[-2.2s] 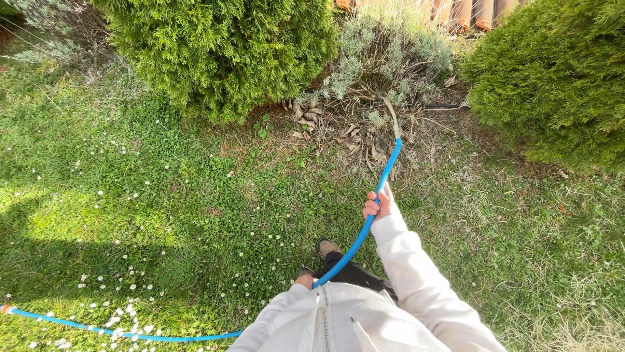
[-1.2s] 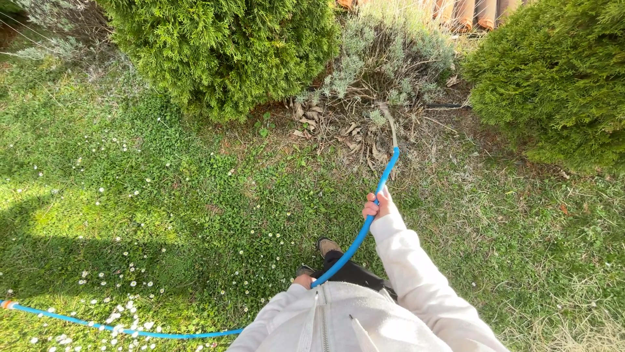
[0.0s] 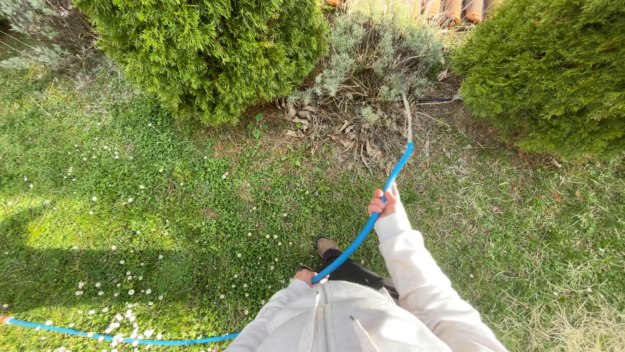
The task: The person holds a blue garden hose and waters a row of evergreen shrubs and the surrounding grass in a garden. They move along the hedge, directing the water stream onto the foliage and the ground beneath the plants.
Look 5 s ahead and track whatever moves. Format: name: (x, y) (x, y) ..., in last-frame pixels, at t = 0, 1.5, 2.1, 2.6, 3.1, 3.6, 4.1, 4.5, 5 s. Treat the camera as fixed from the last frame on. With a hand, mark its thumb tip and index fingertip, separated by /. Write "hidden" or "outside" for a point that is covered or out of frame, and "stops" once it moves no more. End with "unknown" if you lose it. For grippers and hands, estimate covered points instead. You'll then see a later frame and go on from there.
right hand: (386, 187)/(392, 174) (374, 187)/(377, 176) stops

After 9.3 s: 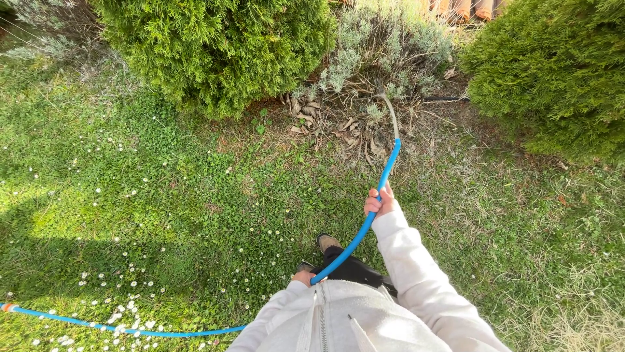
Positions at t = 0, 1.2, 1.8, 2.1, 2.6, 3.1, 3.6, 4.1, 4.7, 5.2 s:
blue garden hose: (353, 245) (354, 247) (354, 247) (353, 247) (352, 247) (356, 245) (356, 247) (347, 250) (344, 248) (347, 233)
left hand: (328, 283)/(321, 283) (329, 280)/(320, 286) (329, 281)/(320, 286) (329, 282)/(319, 287) (329, 282)/(320, 286) (328, 277)/(320, 284) (326, 282)/(319, 285) (326, 281)/(314, 287) (323, 280)/(316, 286) (325, 266)/(316, 272)
right hand: (382, 186)/(384, 175) (381, 189)/(385, 178) (381, 189)/(385, 179) (381, 190)/(384, 179) (377, 186)/(380, 174) (386, 187)/(391, 170) (387, 194)/(391, 185) (375, 190)/(378, 179) (374, 187)/(378, 175) (379, 174)/(381, 165)

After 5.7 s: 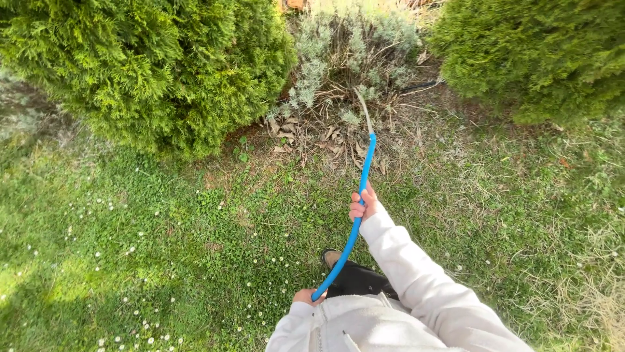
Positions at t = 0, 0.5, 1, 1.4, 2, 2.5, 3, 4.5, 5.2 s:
blue garden hose: (346, 253) (350, 288) (354, 308) (395, 311) (454, 345) outside outside outside outside
left hand: (328, 295)/(323, 295) (330, 326)/(326, 325) (344, 339)/(333, 342) (371, 351)/(368, 344) outside outside outside outside outside
right hand: (363, 189)/(365, 177) (368, 227)/(372, 208) (371, 246)/(373, 225) (408, 251)/(407, 230) (475, 287)/(463, 260) (500, 343)/(485, 307) outside outside outside

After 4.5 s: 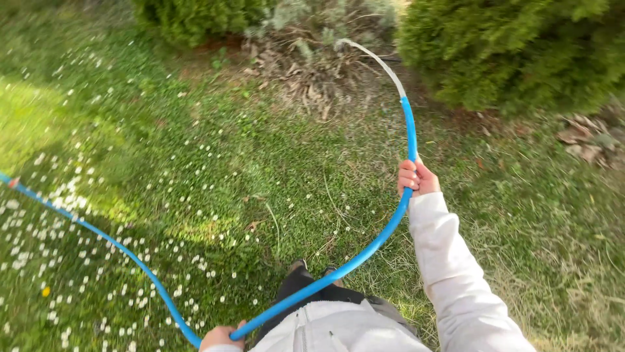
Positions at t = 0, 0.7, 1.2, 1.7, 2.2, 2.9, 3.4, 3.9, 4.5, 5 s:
blue garden hose: (342, 272) (347, 265) (346, 263) (350, 265) (355, 264) (383, 259) (388, 260) (392, 260) (394, 255) (390, 256)
left hand: (247, 315)/(239, 338) (263, 278)/(259, 282) (256, 278)/(255, 276) (261, 276)/(258, 279) (270, 273)/(265, 279) (339, 282)/(330, 285) (353, 290)/(343, 291) (359, 290)/(348, 294) (383, 277)/(374, 277) (380, 275)/(366, 282)
right hand: (416, 159)/(416, 167) (481, 197)/(488, 184) (472, 203)/(480, 188) (475, 206)/(484, 191) (471, 206)/(483, 191) (454, 209)/(466, 192) (452, 210)/(466, 197) (449, 211)/(465, 199) (441, 213)/(457, 201) (434, 213)/(450, 203)

